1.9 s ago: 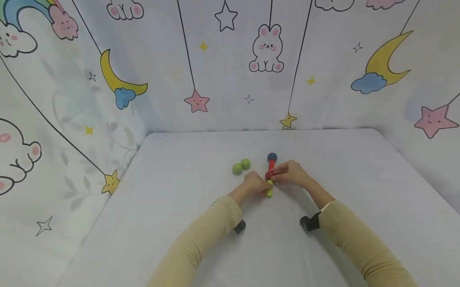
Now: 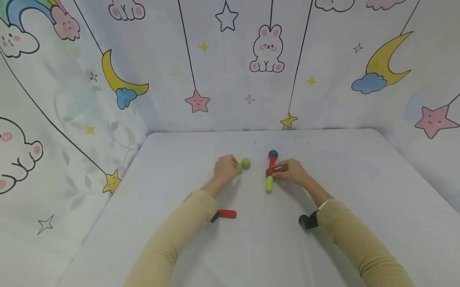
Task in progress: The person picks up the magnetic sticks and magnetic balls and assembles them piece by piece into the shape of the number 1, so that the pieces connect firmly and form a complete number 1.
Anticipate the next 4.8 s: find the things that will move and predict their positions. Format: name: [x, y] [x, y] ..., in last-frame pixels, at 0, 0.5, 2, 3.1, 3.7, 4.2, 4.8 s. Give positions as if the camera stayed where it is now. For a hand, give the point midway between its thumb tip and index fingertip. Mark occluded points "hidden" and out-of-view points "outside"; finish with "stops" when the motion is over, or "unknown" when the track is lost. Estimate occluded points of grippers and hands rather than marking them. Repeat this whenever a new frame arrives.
green magnetic ball: [239, 169] [238, 168] [236, 174] [250, 190] [263, 193] [267, 191] [268, 191]
left hand: [240, 168] [241, 165] [238, 174] [252, 191] [265, 195] [269, 194] [269, 193]

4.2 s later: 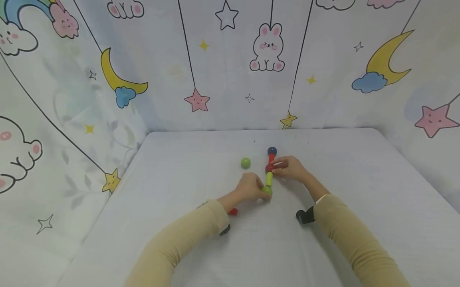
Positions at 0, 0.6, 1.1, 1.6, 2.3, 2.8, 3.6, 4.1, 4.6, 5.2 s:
green magnetic ball: [267, 191] [268, 190] [269, 190] [269, 190] [269, 190] [269, 186] [269, 181] stops
yellow-green magnetic stick: [269, 179] [269, 179] [269, 179] [269, 179] [269, 179] [269, 176] [270, 171] stops
left hand: [269, 193] [269, 192] [270, 193] [271, 193] [269, 192] [268, 189] [270, 184] [267, 182] [243, 198] [232, 211]
right hand: [274, 168] [273, 168] [273, 168] [274, 168] [273, 168] [275, 174] [273, 182] stops

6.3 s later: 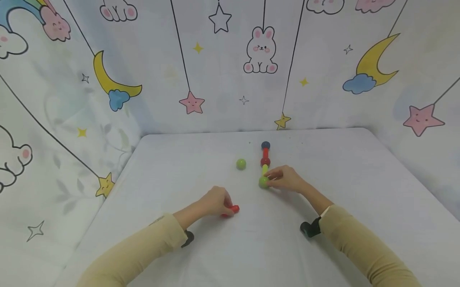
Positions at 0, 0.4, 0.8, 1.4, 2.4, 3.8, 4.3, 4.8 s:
red magnetic stick: [233, 210] [238, 207] [243, 207] [255, 206] [263, 196] [264, 194] [264, 192] [264, 189]
left hand: [233, 213] [240, 210] [244, 209] [256, 206] [264, 197] [265, 194] [265, 192] [254, 186]

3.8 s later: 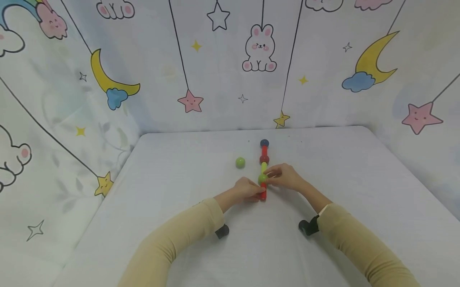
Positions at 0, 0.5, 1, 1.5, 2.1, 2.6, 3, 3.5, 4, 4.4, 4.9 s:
green magnetic ball: [240, 163] [240, 163] [240, 163] [240, 163] [241, 162] [242, 165] [241, 168] [238, 175] [240, 185] [244, 193] [250, 199]
left hand: [264, 192] [264, 190] [253, 185] [240, 162] [244, 159] [246, 163] [244, 166] [241, 173] [242, 184] [246, 194] [253, 202]

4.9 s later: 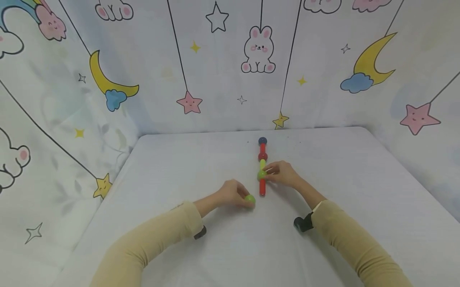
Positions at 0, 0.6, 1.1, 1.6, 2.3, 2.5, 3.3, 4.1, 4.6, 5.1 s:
green magnetic ball: [262, 175] [262, 175] [262, 174] [262, 175] [259, 177] [258, 179] [257, 185] stops
green magnetic ball: [249, 200] [259, 204] [263, 200] [264, 198] [262, 201] [261, 203] [259, 211] [258, 214] stops
red magnetic stick: [262, 187] [262, 187] [262, 187] [263, 186] [261, 189] [259, 191] [258, 197] stops
yellow-green magnetic stick: [262, 164] [262, 164] [262, 164] [262, 164] [260, 167] [259, 169] [258, 175] stops
red magnetic ball: [262, 156] [262, 156] [262, 156] [262, 156] [260, 158] [259, 160] [259, 165] [256, 167] stops
red magnetic stick: [262, 148] [262, 148] [262, 148] [262, 148] [260, 150] [260, 152] [260, 157] [257, 158] stops
blue magnetic ball: [262, 141] [262, 141] [262, 141] [262, 141] [260, 143] [260, 144] [260, 148] [257, 150] stops
left hand: [253, 203] [260, 205] [263, 202] [263, 200] [263, 203] [261, 204] [259, 213] [258, 213] [257, 204] [257, 205]
right hand: [266, 175] [266, 175] [266, 175] [266, 175] [263, 177] [262, 178] [263, 173] [259, 167] stops

